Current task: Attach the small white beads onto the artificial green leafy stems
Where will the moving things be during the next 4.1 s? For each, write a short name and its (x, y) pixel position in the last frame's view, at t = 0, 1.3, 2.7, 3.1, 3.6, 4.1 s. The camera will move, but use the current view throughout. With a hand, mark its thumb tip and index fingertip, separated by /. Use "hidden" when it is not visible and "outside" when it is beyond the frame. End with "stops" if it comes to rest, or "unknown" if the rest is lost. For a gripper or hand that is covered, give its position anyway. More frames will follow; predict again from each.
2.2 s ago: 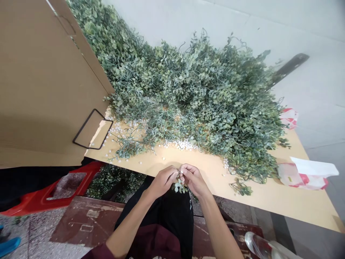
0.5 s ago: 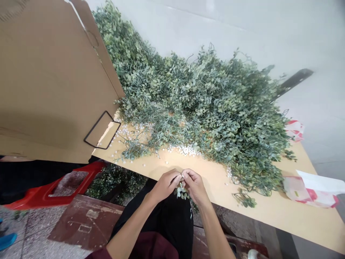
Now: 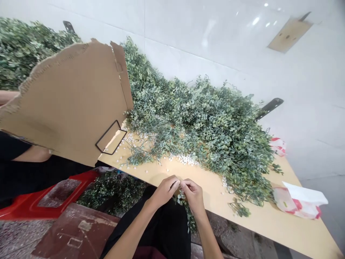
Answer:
green leafy sprig: (180, 196) (182, 181) (178, 181) stops
left hand: (180, 182)/(178, 189) (180, 181)/(186, 178) (181, 179)/(183, 183) (181, 179)/(183, 184) (180, 180)/(180, 186) (180, 180)/(180, 185)
right hand: (182, 183)/(180, 185) (191, 174)/(190, 176) (186, 176)/(187, 182) (185, 175)/(186, 181) (184, 176)/(185, 182) (183, 177)/(183, 180)

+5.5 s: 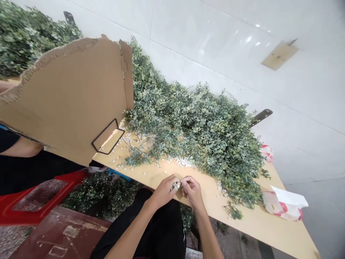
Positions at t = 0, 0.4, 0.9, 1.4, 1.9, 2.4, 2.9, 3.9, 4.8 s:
green leafy sprig: (176, 185) (176, 184) (170, 182) (172, 184) (171, 184) (174, 181) (175, 180) (176, 180) (198, 175)
left hand: (179, 183)/(179, 189) (179, 182)/(180, 187) (177, 181)/(175, 182) (180, 187)/(176, 184) (180, 182)/(180, 188) (180, 181)/(179, 184) (183, 180)/(179, 184) (181, 181)/(177, 184) (129, 204)/(123, 190)
right hand: (183, 181)/(183, 184) (183, 180)/(181, 183) (184, 167)/(181, 168) (188, 174)/(187, 175) (187, 182)/(186, 179) (186, 182)/(185, 181) (185, 182)/(183, 183) (185, 181)/(182, 183) (221, 147)/(219, 144)

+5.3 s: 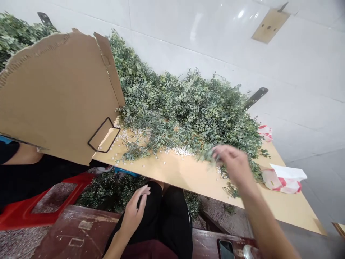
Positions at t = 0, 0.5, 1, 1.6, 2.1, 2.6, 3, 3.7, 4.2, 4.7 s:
green leafy sprig: (208, 154) (171, 199) (179, 195) (176, 191) (173, 167) (178, 172) (176, 176) stops
small white bead: hidden hidden hidden hidden hidden (183, 163) (181, 169) stops
left hand: (145, 196)/(148, 186) (168, 191)/(170, 191) (157, 177)/(161, 179) (166, 180)/(167, 179) (169, 165)/(172, 163) (177, 168)/(179, 168) (177, 168)/(177, 173) stops
right hand: (217, 149)/(215, 156) (174, 196)/(173, 205) (180, 181)/(177, 190) (172, 187)/(169, 196) (184, 161)/(182, 161) (183, 161)/(182, 165) (182, 166)/(181, 171) stops

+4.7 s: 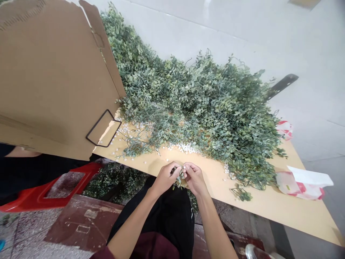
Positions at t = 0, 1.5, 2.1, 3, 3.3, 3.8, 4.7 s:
green leafy sprig: (180, 179) (178, 183) (178, 184) (180, 169) (185, 170) (182, 174) (185, 174)
left hand: (180, 168)/(181, 172) (180, 168)/(182, 172) (177, 167)/(177, 173) (181, 168)/(181, 165) (183, 167)/(183, 166) (184, 168)/(185, 164) (185, 172)/(186, 172)
right hand: (186, 165)/(185, 170) (184, 167)/(182, 166) (181, 167)/(180, 168) (189, 156)/(188, 158) (190, 162)/(190, 164) (192, 168)/(191, 166) (196, 167)/(193, 171)

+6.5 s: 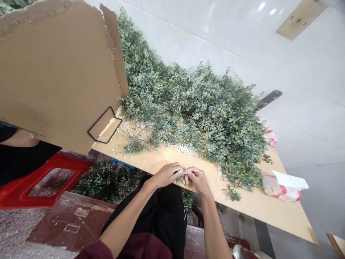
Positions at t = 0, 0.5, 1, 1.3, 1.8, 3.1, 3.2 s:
green leafy sprig: (182, 177) (182, 178) (182, 178) (181, 176) (181, 177) (179, 169) (174, 166)
left hand: (184, 173)/(182, 178) (183, 172)/(181, 178) (182, 171)/(180, 177) (182, 170)/(180, 177) (182, 170)/(179, 178) (178, 163)/(178, 168) (174, 158)/(174, 160)
right hand: (187, 171)/(186, 175) (185, 171)/(185, 176) (185, 170)/(185, 176) (185, 168)/(184, 174) (185, 169)/(184, 174) (187, 166)/(183, 163) (188, 157)/(186, 152)

